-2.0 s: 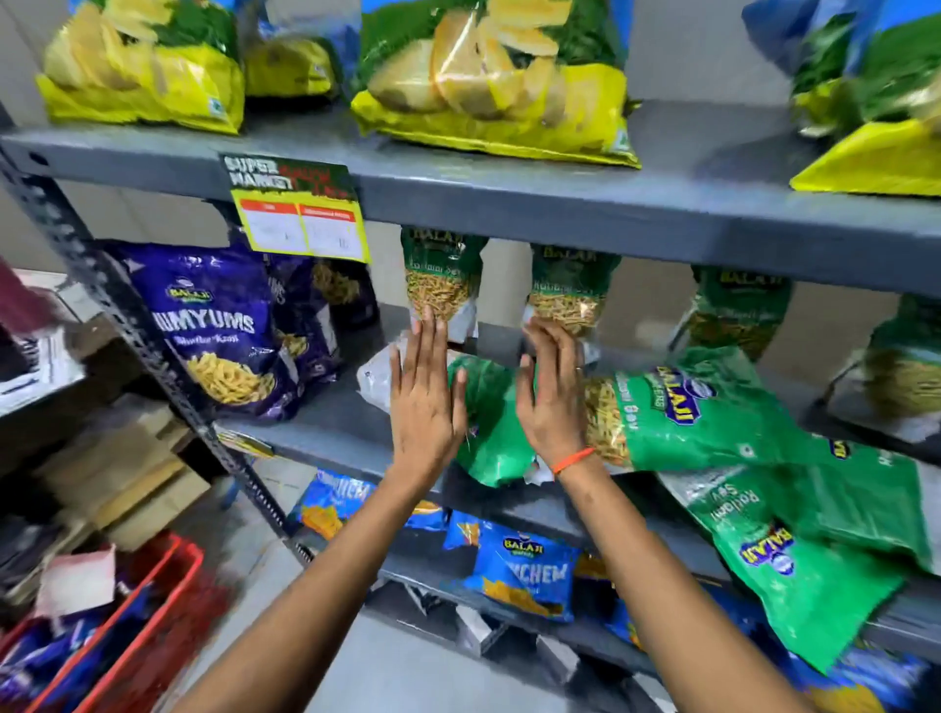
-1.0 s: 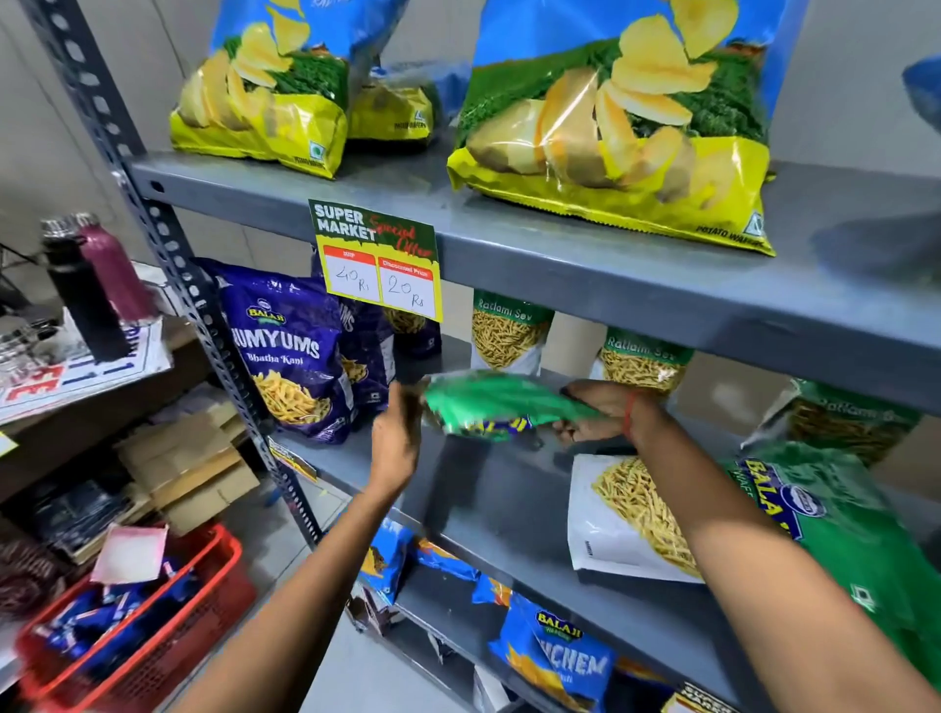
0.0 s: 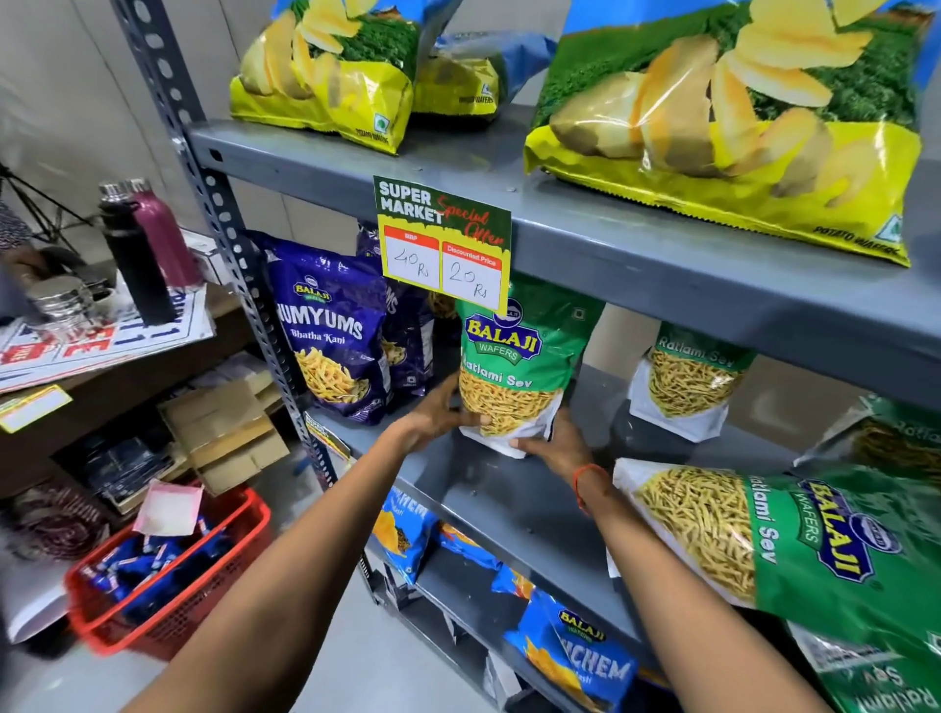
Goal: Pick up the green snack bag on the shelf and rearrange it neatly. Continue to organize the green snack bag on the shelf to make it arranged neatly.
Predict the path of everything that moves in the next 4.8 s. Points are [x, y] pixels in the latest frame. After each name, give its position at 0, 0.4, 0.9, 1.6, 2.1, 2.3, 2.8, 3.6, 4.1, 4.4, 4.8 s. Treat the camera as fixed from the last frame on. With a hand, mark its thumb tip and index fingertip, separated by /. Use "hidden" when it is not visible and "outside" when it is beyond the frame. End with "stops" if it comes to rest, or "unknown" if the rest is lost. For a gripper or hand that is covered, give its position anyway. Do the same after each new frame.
green Balaji Ratlami Sev bag: [515, 360] [486, 370] stops
green Balaji Ratlami Sev bag: [779, 537] [779, 537] [779, 537] [732, 447] [672, 417] [670, 425] [651, 440] stops
green Balaji Ratlami Sev bag: [876, 676] [876, 676] [876, 676] [876, 676] [876, 676] [876, 676] [876, 676] [902, 712] outside outside outside
left hand: [485, 427]/[478, 382] [462, 443]/[456, 402] [644, 466]/[636, 467] [640, 471]/[637, 459] [619, 484]/[601, 420] [617, 493]/[607, 427] [600, 537]/[567, 509] [813, 691]/[839, 648] [843, 548]/[833, 533] [844, 497]/[848, 499] [878, 610]/[828, 510]
right hand: [502, 448]/[537, 403] [492, 456]/[515, 428] [629, 540]/[582, 556] [639, 511]/[673, 492] [667, 521]/[693, 463] [649, 526]/[683, 470] [686, 547]/[686, 516] outside outside outside [919, 637]/[920, 561]

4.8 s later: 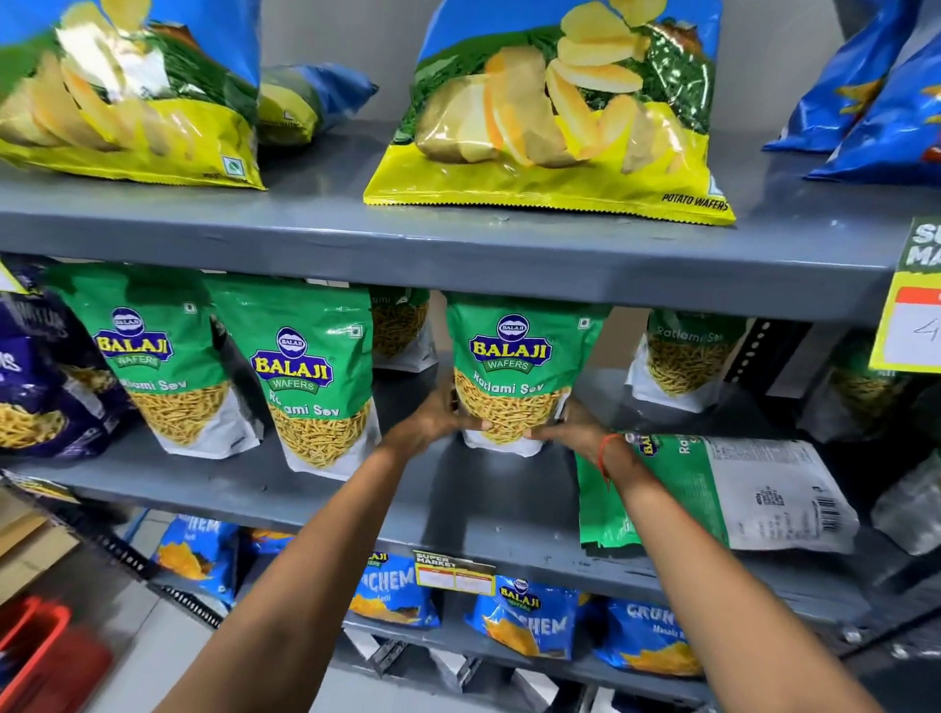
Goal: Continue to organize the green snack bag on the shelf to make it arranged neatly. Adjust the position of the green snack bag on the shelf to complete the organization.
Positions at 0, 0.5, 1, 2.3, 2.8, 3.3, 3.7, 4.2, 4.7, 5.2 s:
green Balaji Ratlami Sev bag: [513, 370] [492, 388] stops
green Balaji Ratlami Sev bag: [715, 494] [715, 494] [712, 488] [678, 389] [672, 392] [679, 394] [688, 400] [729, 419] [748, 430] [748, 430]
left hand: [491, 436]/[475, 383] [473, 463]/[460, 411] [565, 493]/[561, 507] [641, 369]/[650, 373] [647, 412]/[641, 393] [627, 408]/[622, 402] [664, 465]/[647, 421] [692, 490]/[668, 451] [668, 491]/[650, 453] [475, 458]/[438, 444]
right hand: [530, 444]/[536, 397] [500, 475]/[513, 428] [611, 499]/[625, 473] [787, 392]/[785, 380] [754, 422]/[747, 419] [764, 424]/[754, 421] [735, 461]/[738, 444] [785, 488]/[763, 468] [775, 516]/[779, 508] [574, 458]/[566, 448]

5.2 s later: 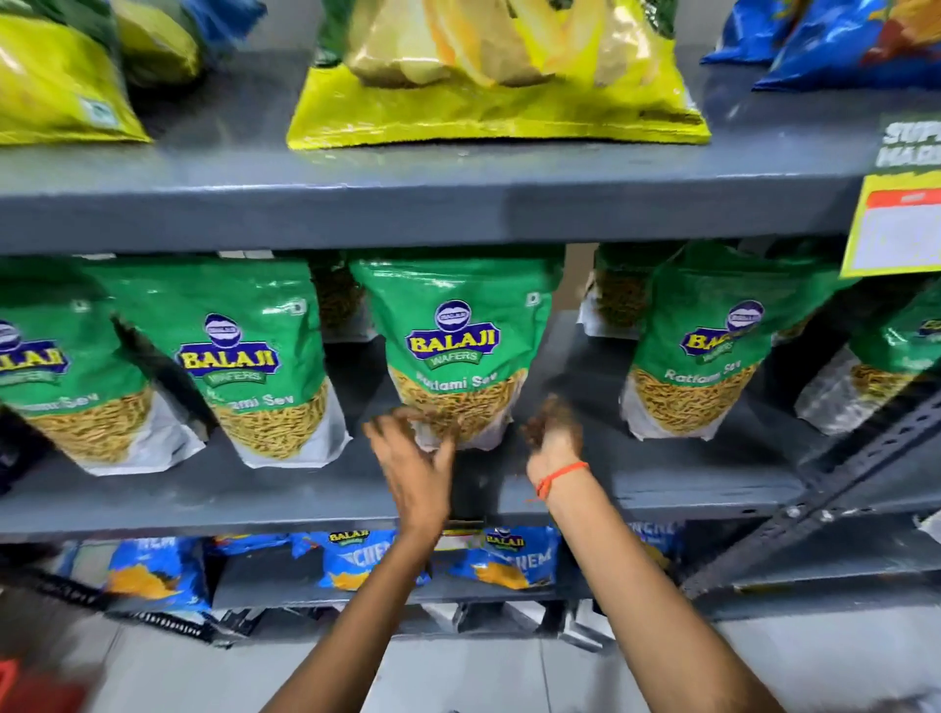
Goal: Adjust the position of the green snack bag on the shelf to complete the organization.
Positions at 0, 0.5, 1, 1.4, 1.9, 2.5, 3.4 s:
green Balaji Ratlami Sev bag: [247, 365] [247, 365] [247, 365] [247, 365] [278, 361] stops
green Balaji Ratlami Sev bag: [456, 350] [478, 346] [492, 344] [506, 347] stops
left hand: [450, 422]/[409, 415] [456, 425]/[435, 390] [424, 409]/[395, 391] [260, 416]/[192, 420] [286, 439]/[252, 395] [118, 435]/[90, 451] [104, 450]/[52, 438]
right hand: [544, 404]/[536, 397] [503, 413]/[512, 398] [490, 436]/[490, 437] [341, 420]/[337, 411] [326, 440]/[326, 407] [230, 459]/[214, 463] [145, 441]/[171, 407]

